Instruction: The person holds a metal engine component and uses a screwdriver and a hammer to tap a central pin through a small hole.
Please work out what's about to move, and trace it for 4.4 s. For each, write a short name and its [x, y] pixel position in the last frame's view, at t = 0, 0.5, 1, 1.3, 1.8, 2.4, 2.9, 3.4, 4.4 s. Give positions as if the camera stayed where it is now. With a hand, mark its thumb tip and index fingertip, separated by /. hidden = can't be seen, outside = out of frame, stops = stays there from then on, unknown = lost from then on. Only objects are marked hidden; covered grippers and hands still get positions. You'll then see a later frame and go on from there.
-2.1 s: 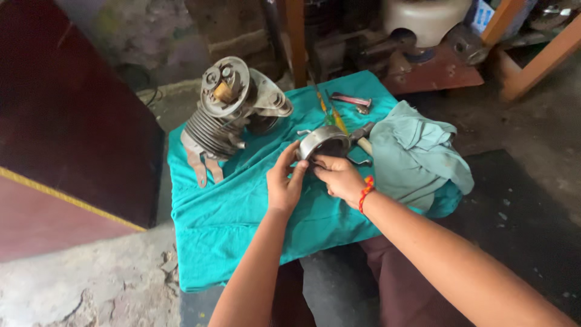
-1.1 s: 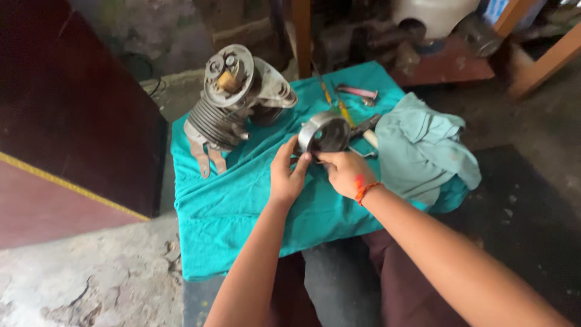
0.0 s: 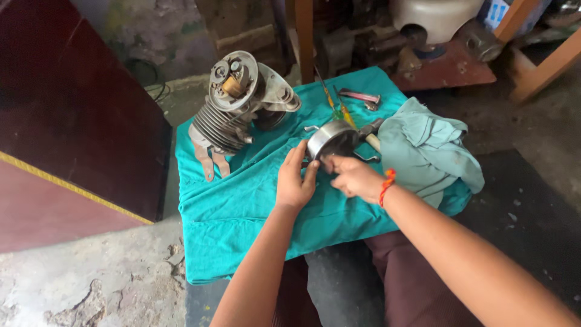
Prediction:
brown piece of sandpaper: [327, 163] [327, 164] hidden hidden hidden hidden hidden [356, 149] [344, 168]
right hand: [336, 182]/[327, 167] [341, 178]/[327, 164] [335, 172]/[329, 157] [346, 163]/[335, 151] [343, 168]/[333, 155] [335, 161]/[334, 158] [340, 172]/[330, 170] [368, 147]/[367, 147] [353, 164]/[346, 157]

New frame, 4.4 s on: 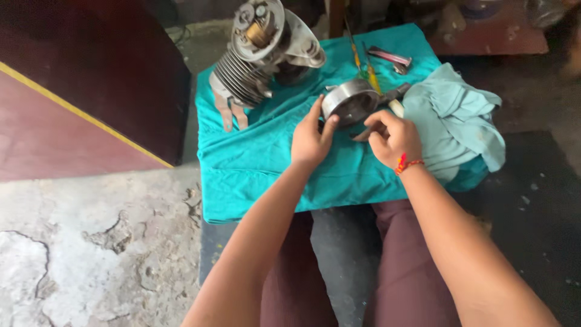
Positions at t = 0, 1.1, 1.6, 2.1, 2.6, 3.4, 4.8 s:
round silver metal flywheel drum: [350, 104] [343, 109] [344, 109] [344, 107] [328, 106] [334, 114] [333, 112]
brown piece of sandpaper: [366, 134] [378, 127] [369, 124] [376, 128] [365, 126] [381, 118] [368, 129]
left hand: [336, 118]/[322, 96] [349, 133]/[323, 122] [354, 141]/[336, 109] [352, 144]/[330, 107] [339, 128]/[314, 102] [355, 139]/[332, 115] [347, 139]/[306, 96]
right hand: [375, 131]/[369, 124] [371, 127]/[375, 124] [369, 127]/[373, 125] [366, 128]/[371, 127] [365, 127]/[366, 124] [386, 116]/[389, 111] [379, 84]/[388, 95]

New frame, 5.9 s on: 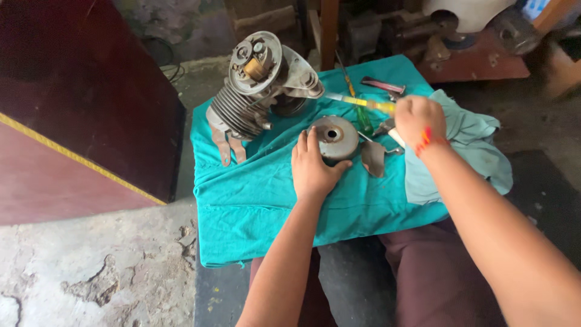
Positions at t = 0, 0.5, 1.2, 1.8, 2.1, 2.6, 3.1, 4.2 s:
yellow-handled screwdriver: [370, 104] [411, 147] [401, 147] [368, 156] [367, 163] [365, 159] [358, 146] [366, 152]
left hand: [349, 166]/[311, 127] [348, 165]/[310, 125] [349, 164]/[310, 126] [350, 164]/[334, 130] stops
right hand: [404, 99]/[401, 108] [400, 166]/[407, 162] [396, 174]/[400, 167] [385, 187]/[380, 160] [385, 197]/[382, 169] [376, 185]/[377, 163] [366, 169]/[372, 158] [375, 175]/[383, 169]

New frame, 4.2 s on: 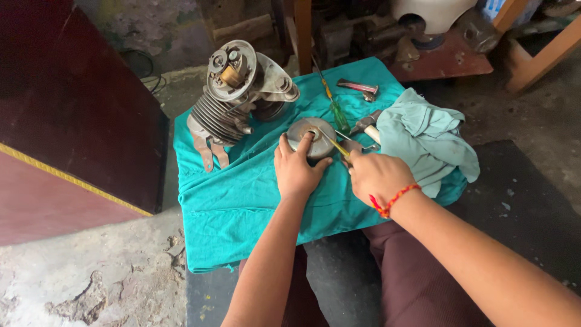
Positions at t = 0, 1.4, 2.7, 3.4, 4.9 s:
right hand: [353, 171]/[360, 165] [355, 180]/[358, 167] [359, 172]/[356, 153] [362, 179]/[359, 158] [355, 156]/[358, 138]

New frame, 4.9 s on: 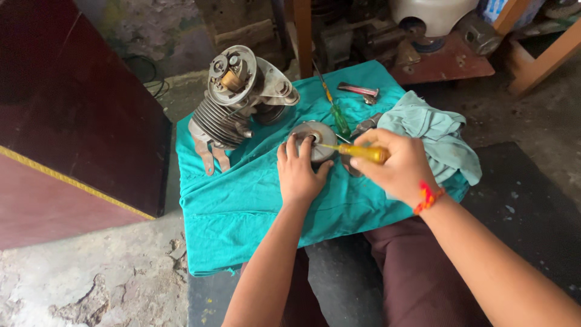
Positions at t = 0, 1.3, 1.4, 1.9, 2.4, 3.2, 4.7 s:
brown piece of sandpaper: [350, 164] [350, 164] [350, 164] [350, 164] [350, 164] [319, 127] [325, 128]
yellow-handled screwdriver: [352, 151] [351, 110] [352, 112] [336, 123] [363, 139] [365, 125] [365, 125]
left hand: [331, 165]/[310, 136] [332, 164]/[313, 137] [332, 164]/[312, 136] [332, 164]/[314, 137] [333, 165]/[314, 137] [317, 157]/[300, 125] [314, 160]/[313, 135]
right hand: [357, 160]/[361, 143] [355, 109]/[361, 101] [351, 111]/[356, 104] [331, 127]/[333, 120] [380, 142]/[364, 133] [318, 155]/[314, 125] [314, 157]/[322, 128]

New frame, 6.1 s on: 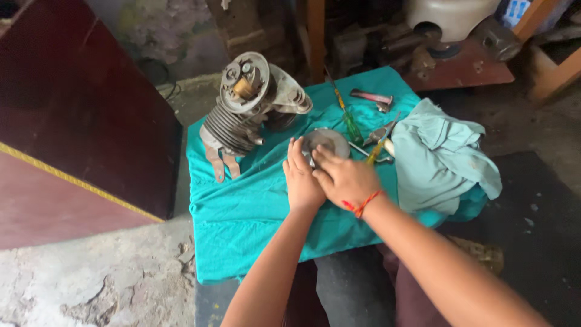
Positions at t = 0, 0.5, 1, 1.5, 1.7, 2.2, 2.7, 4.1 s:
brown piece of sandpaper: [320, 144] [353, 156] [353, 153] [352, 157] [352, 159] [351, 164] stops
yellow-handled screwdriver: [379, 148] [379, 148] [379, 148] [379, 148] [366, 156] [363, 166] [369, 125] [364, 171]
hammer with pale handle: [386, 141] [386, 141] [386, 141] [386, 141] [386, 141] [371, 137] [399, 84] [338, 123]
left hand: [320, 162]/[298, 135] [333, 176]/[320, 145] [336, 176]/[321, 145] [331, 172]/[319, 145] [338, 175]/[320, 146] [336, 181]/[337, 150] [339, 183]/[343, 152] [338, 174]/[312, 146]
right hand: [317, 174]/[318, 156] [341, 177]/[346, 160] [346, 167]/[351, 166] [323, 150]/[332, 149] [348, 153]/[358, 169] [383, 145]/[384, 130] [401, 78]/[422, 61] [342, 122]/[338, 125]

